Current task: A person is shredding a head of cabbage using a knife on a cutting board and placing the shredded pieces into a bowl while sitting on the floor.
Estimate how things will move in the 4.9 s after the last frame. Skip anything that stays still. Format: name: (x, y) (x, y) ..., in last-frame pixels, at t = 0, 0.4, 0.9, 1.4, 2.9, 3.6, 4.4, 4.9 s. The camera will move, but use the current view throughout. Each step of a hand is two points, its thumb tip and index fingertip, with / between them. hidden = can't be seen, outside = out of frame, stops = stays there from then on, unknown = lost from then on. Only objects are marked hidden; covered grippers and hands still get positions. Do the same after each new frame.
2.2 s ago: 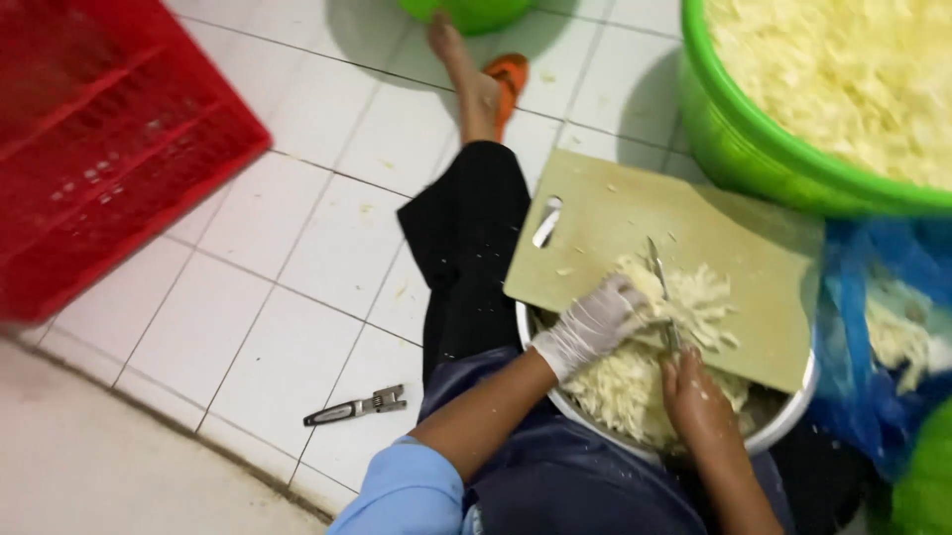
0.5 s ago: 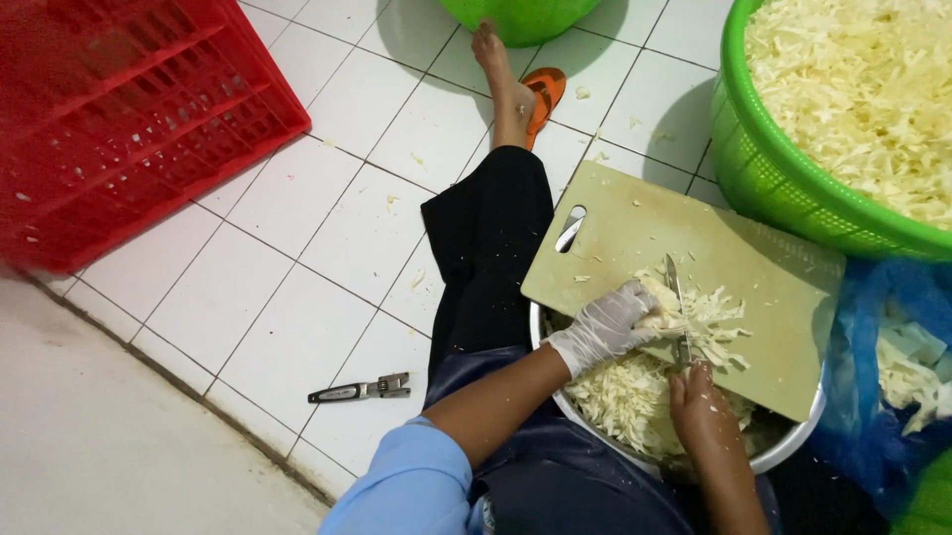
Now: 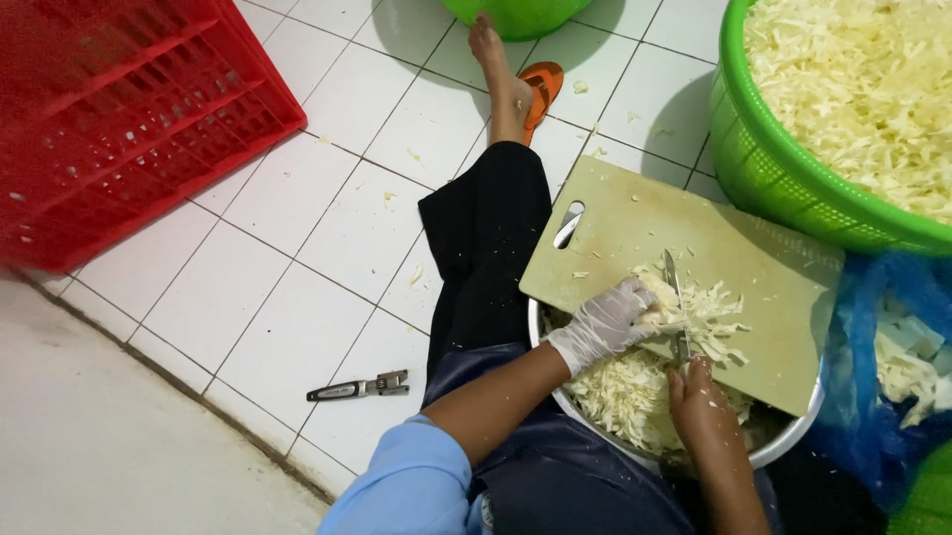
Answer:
kitchen knife: (677, 309) (676, 310) (676, 314) (689, 320) (678, 308) (669, 307) (733, 315) (744, 411)
small cabbage piece: (654, 294) (654, 294) (653, 296) (659, 298) (651, 293) (650, 291) (670, 270) (916, 349)
left hand: (659, 323)/(656, 310) (656, 323)/(657, 308) (654, 325)/(656, 310) (659, 323)/(657, 313) (659, 322)/(650, 315) (657, 323)/(643, 317) (689, 295)/(668, 235) (936, 391)/outside
right hand: (670, 373)/(689, 368) (672, 374)/(689, 367) (677, 374)/(682, 383) (687, 385)/(713, 369) (665, 368)/(691, 355) (665, 372)/(681, 351) (754, 382)/(757, 350) (744, 453)/(747, 447)

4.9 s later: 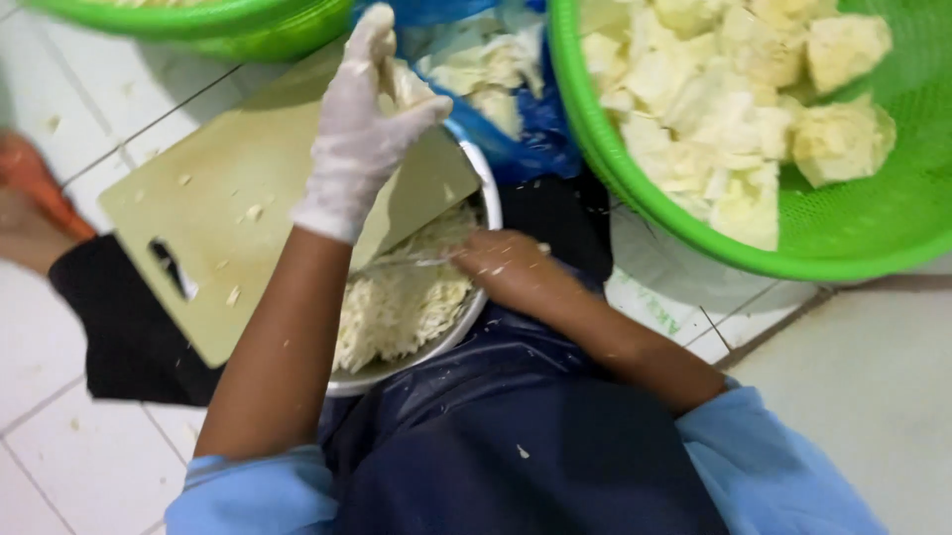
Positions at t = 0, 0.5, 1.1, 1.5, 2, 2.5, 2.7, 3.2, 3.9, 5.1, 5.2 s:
kitchen knife: (416, 262) (430, 260) (446, 257) (446, 257) (446, 257) (446, 257) (446, 257) (446, 257) (376, 285) (373, 320) (375, 306)
large cabbage wedge: (840, 141) (840, 141) (840, 141) (873, 113) (881, 99) (863, 5) (642, 90) (402, 171) (145, 306) (172, 287) (200, 307)
left hand: (450, 103)/(383, 14) (734, 107)/(770, 25) outside (546, 38)/outside (514, 67)/(507, 1) (673, 160)/outside (643, 176)/(613, 35) (404, 246)/(355, 132) (138, 332)/(98, 300) (156, 316)/(130, 298) (189, 330)/(153, 308)
right hand: (467, 270)/(462, 265) (445, 247)/(429, 235) (928, 14)/outside (784, 147)/(844, 66) (881, 84)/(919, 53) outside (696, 75)/(655, 5) (476, 202)/(460, 118) (446, 280)/(404, 253) (426, 319)/(423, 301) (424, 309)/(430, 291)

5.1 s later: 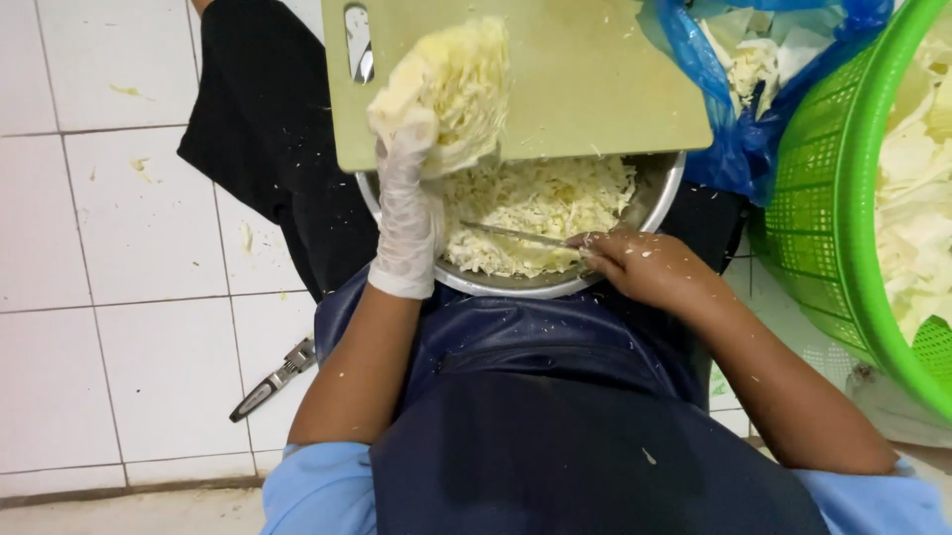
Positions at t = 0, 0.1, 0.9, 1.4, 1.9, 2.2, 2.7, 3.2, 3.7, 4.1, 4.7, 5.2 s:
kitchen knife: (535, 238) (549, 227) (639, 65) (647, 123) (579, 142) (569, 145) (558, 166) (556, 177) (548, 163) (524, 126) (549, 160) (542, 160)
pale green cutting board: (513, 62) (514, 81) (497, 123) (513, 143) stops
large cabbage wedge: (443, 98) (448, 132) (386, 138) (405, 117) (514, 155) (519, 161) (515, 158) (513, 162) (509, 165) (512, 162) (511, 169) (508, 168)
left hand: (424, 115)/(384, 83) (436, 147)/(397, 106) (397, 168)/(332, 113) (417, 126)/(365, 96) (528, 148)/(480, 125) (534, 229)/(487, 85) (535, 196)/(488, 123) (540, 198)/(491, 134) (537, 196)/(496, 144) (536, 203)/(499, 147) (531, 215)/(495, 144) (536, 209)/(490, 149)
right hand: (586, 265)/(581, 248) (595, 255)/(596, 243) (659, 119)/(679, 69) (666, 183)/(688, 140) (610, 217)/(629, 145) (596, 213)/(616, 152) (597, 231)/(605, 205) (602, 255)/(598, 224) (596, 237)/(598, 211) (571, 192)/(563, 169) (588, 233)/(590, 203) (588, 235)/(591, 206)

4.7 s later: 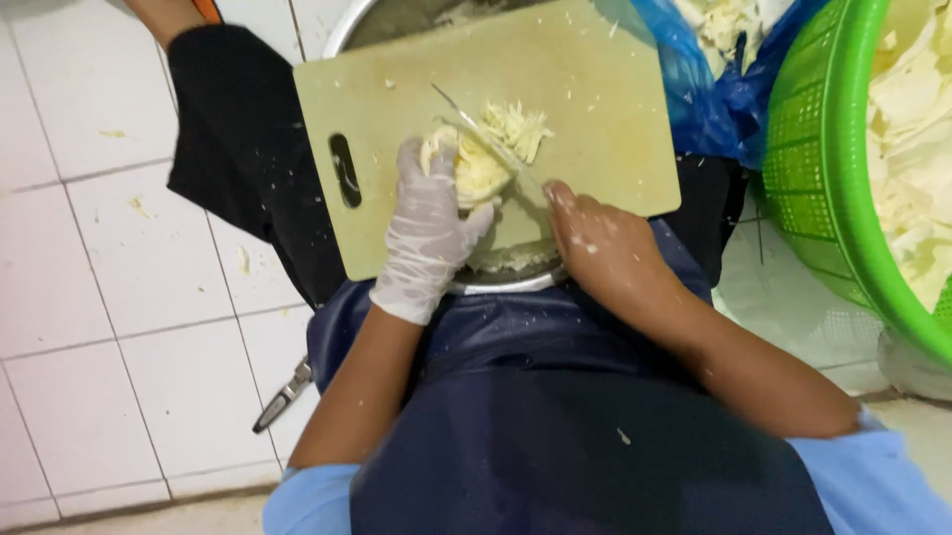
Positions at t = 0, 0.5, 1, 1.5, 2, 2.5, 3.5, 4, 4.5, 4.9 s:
kitchen knife: (503, 152) (494, 153) (473, 128) (482, 147) (488, 132) (467, 131) (467, 153) (469, 143) (459, 136) (473, 141)
left hand: (495, 210)/(448, 142) (497, 204)/(441, 149) (491, 199)/(425, 125) (490, 214)/(447, 149) (482, 217)/(444, 154) (484, 214)/(447, 161) (474, 210)/(447, 171) (468, 210)/(445, 172) (475, 209)/(451, 169) (498, 223)/(438, 128)
right hand: (555, 222)/(554, 189) (554, 224)/(553, 193) (526, 195)/(526, 178) (540, 222)/(548, 198) (533, 193)/(542, 166) (522, 194)/(521, 175) (533, 233)/(537, 202) (523, 217)/(536, 184) (517, 206)/(518, 182) (520, 202)/(522, 171)

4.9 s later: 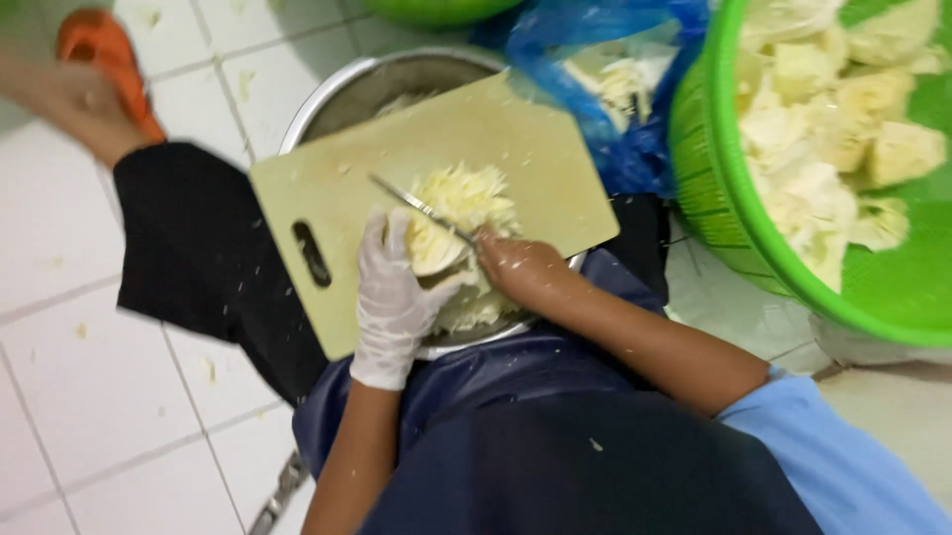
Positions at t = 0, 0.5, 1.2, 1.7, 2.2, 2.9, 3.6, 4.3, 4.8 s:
kitchen knife: (431, 215) (438, 218) (503, 149) (451, 213) (496, 273) (476, 222) (479, 206) (482, 228) (451, 203)
large cabbage wedge: (431, 245) (444, 243) (361, 218) (345, 216) (369, 216) (444, 233) stops
left hand: (469, 284)/(401, 211) (475, 261)/(424, 212) (404, 226)/(328, 203) (386, 222)/(313, 199) (409, 228)/(332, 196) (470, 262)/(428, 213) (477, 260)/(437, 229) (472, 256)/(438, 234) (464, 264)/(439, 228)
right hand: (484, 262)/(480, 234) (498, 271)/(472, 243) (545, 205)/(548, 178) (513, 222)/(504, 213) (561, 259)/(548, 251) (527, 267)/(514, 209) (524, 260)/(523, 227) (548, 278)/(544, 255) (499, 256)/(497, 226)

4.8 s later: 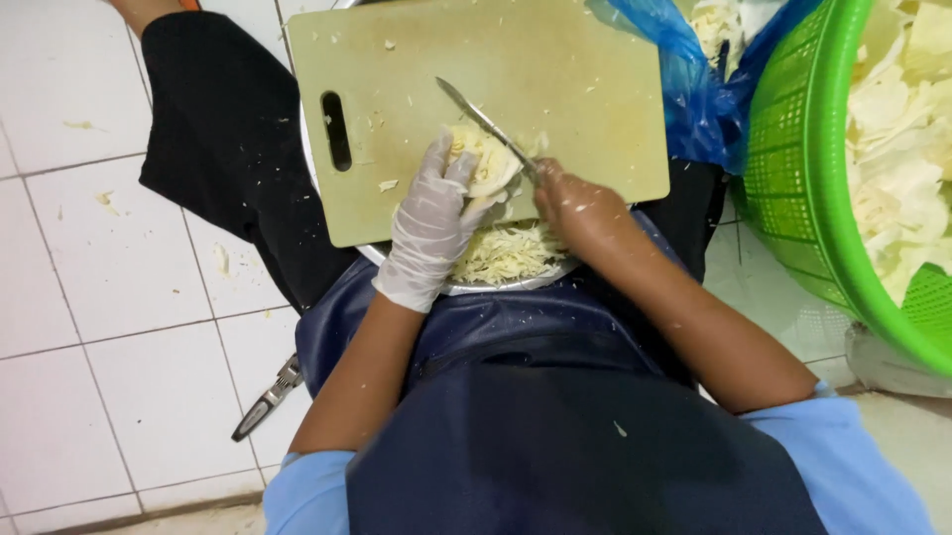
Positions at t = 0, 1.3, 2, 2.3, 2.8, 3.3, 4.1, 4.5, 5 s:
kitchen knife: (495, 131) (479, 127) (476, 135) (501, 141) (487, 142) (511, 122) (481, 141) (482, 126) (565, 38)
large cabbage wedge: (482, 158) (479, 162) (475, 164) (476, 158) (475, 164) (475, 157) (471, 163) (468, 150) (427, 75)
left hand: (496, 201)/(477, 156) (505, 204)/(475, 153) (498, 199)/(472, 165) (492, 201)/(469, 170) (503, 196)/(469, 177) (485, 191)/(468, 162) (485, 188)/(467, 167) (488, 176)/(464, 150) (457, 99)/(427, 91)
right hand: (535, 199)/(541, 166) (528, 198)/(525, 175) (523, 213)/(525, 181) (541, 216)/(557, 177) (538, 215)/(537, 184) (543, 200)/(561, 168) (539, 211)/(532, 181) (519, 194)/(532, 159) (612, 102)/(610, 83)

